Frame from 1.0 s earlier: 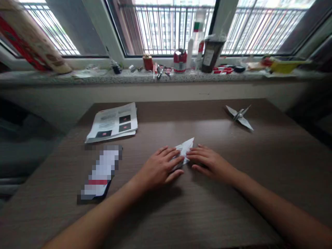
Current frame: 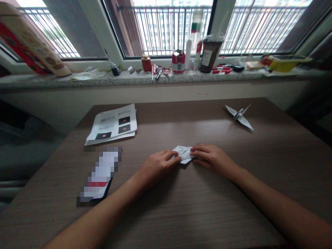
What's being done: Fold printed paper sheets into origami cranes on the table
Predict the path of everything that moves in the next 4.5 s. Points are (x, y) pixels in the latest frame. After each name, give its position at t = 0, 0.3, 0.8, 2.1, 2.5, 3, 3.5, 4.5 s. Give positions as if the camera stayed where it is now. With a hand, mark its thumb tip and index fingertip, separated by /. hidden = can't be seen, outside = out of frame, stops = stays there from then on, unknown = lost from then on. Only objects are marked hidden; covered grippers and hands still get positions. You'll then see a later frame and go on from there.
left hand: (175, 163)/(181, 159) (177, 167)/(182, 159) (172, 155)/(176, 153) (180, 166)/(184, 160) (180, 164)/(183, 161) (181, 165)/(182, 163) (181, 158)/(181, 159) (182, 156)/(181, 158)
right hand: (195, 160)/(190, 156) (195, 158)/(192, 157) (198, 153)/(196, 154) (193, 165)/(188, 162) (193, 164)/(189, 162) (192, 162)/(190, 162) (192, 158)/(191, 159) (191, 158)/(187, 158)

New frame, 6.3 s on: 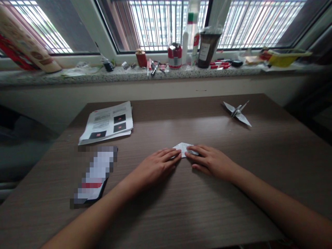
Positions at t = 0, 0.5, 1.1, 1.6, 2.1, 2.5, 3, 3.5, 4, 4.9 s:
partly folded printed paper: (183, 150) (180, 151) (179, 155) (180, 158) (181, 158) (180, 158) (180, 159) (181, 158) (182, 157) (181, 152)
left hand: (174, 167)/(184, 157) (169, 173)/(181, 160) (180, 181)/(188, 163) (182, 182)/(188, 161) (182, 178)/(187, 159) (181, 179)/(188, 162) (182, 186)/(191, 169) (181, 188)/(191, 171) (181, 182)/(187, 164) (179, 170)/(184, 156)
right hand: (194, 166)/(185, 155) (194, 168)/(184, 155) (192, 161)/(184, 148) (192, 154)/(184, 147) (191, 150)/(184, 140) (191, 154)/(184, 150) (191, 156)/(184, 151) (191, 157)/(183, 150) (192, 156)/(183, 148) (188, 162)/(181, 156)

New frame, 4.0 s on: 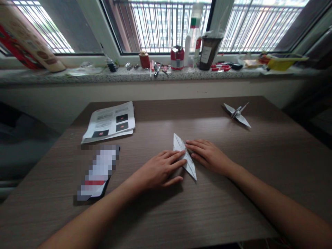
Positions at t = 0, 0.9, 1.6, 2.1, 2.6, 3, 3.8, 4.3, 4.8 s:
left hand: (183, 180)/(188, 163) (180, 169)/(186, 155) (179, 163)/(183, 157) (180, 161)/(180, 158) (179, 155)/(180, 156) (181, 157)/(181, 157) (180, 154)/(180, 154) (178, 160)/(184, 155) (177, 161)/(183, 155)
right hand: (193, 155)/(184, 147) (189, 161)/(182, 155) (189, 160)/(184, 157) (188, 158)/(186, 157) (188, 154)/(187, 156) (188, 156)/(187, 157) (188, 154)/(184, 153) (189, 156)/(184, 155) (191, 160)/(184, 154)

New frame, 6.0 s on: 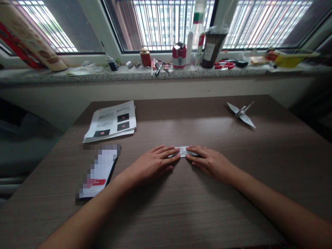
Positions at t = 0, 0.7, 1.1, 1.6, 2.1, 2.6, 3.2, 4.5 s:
left hand: (171, 168)/(182, 156) (169, 165)/(178, 158) (177, 179)/(186, 164) (182, 182)/(188, 163) (182, 180)/(189, 162) (182, 178)/(186, 160) (182, 176)/(187, 158) (177, 159)/(181, 157)
right hand: (194, 163)/(185, 158) (200, 162)/(192, 158) (196, 160)/(189, 146) (197, 169)/(186, 154) (196, 159)/(189, 143) (197, 169)/(186, 158) (198, 171)/(186, 157) (195, 157)/(189, 154)

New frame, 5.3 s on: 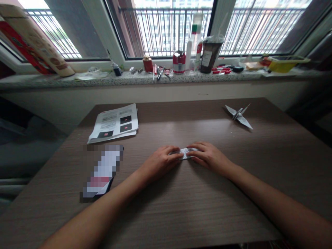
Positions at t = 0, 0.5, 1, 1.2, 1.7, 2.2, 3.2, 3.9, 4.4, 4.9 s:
partly folded printed paper: (185, 154) (185, 154) (184, 156) (184, 157) (185, 158) (184, 159) (182, 160) (185, 157) stops
left hand: (179, 161)/(184, 156) (178, 160)/(183, 158) (178, 158)/(181, 157) (179, 160)/(181, 154) (178, 157)/(179, 158) (178, 157)/(178, 158) (178, 159)/(178, 159) (175, 158)/(179, 156) (187, 158)/(191, 155) (185, 156)/(189, 153)
right hand: (193, 158)/(187, 156) (192, 159)/(187, 157) (189, 158)/(187, 156) (190, 156)/(188, 155) (189, 155)/(188, 155) (188, 156)/(188, 157) (188, 158)/(187, 158) (197, 157)/(198, 156) (198, 156)/(196, 157) (198, 154)/(196, 153)

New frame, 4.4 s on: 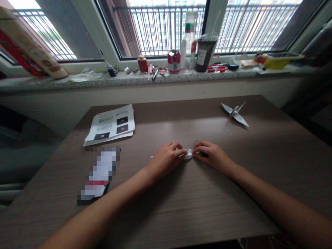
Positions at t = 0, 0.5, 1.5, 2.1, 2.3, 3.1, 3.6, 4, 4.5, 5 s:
partly folded printed paper: (184, 155) (184, 157) (185, 157) (182, 162) (183, 161) (183, 162) (183, 161) (181, 157) (181, 157) (184, 152)
left hand: (184, 157)/(188, 154) (182, 155)/(186, 153) (184, 153)/(184, 155) (188, 155)/(188, 157) (187, 155)/(187, 157) (189, 156)/(188, 158) (186, 158)/(185, 159) (184, 152)/(185, 153) (184, 152)/(185, 148) (181, 151)/(181, 152)
right hand: (195, 155)/(193, 156) (195, 153)/(193, 152) (195, 151)/(194, 153) (193, 153)/(194, 155) (194, 151)/(194, 156) (195, 153)/(197, 159) (200, 148)/(200, 156) (199, 153)/(197, 138) (195, 154)/(191, 154) (196, 150)/(195, 150)

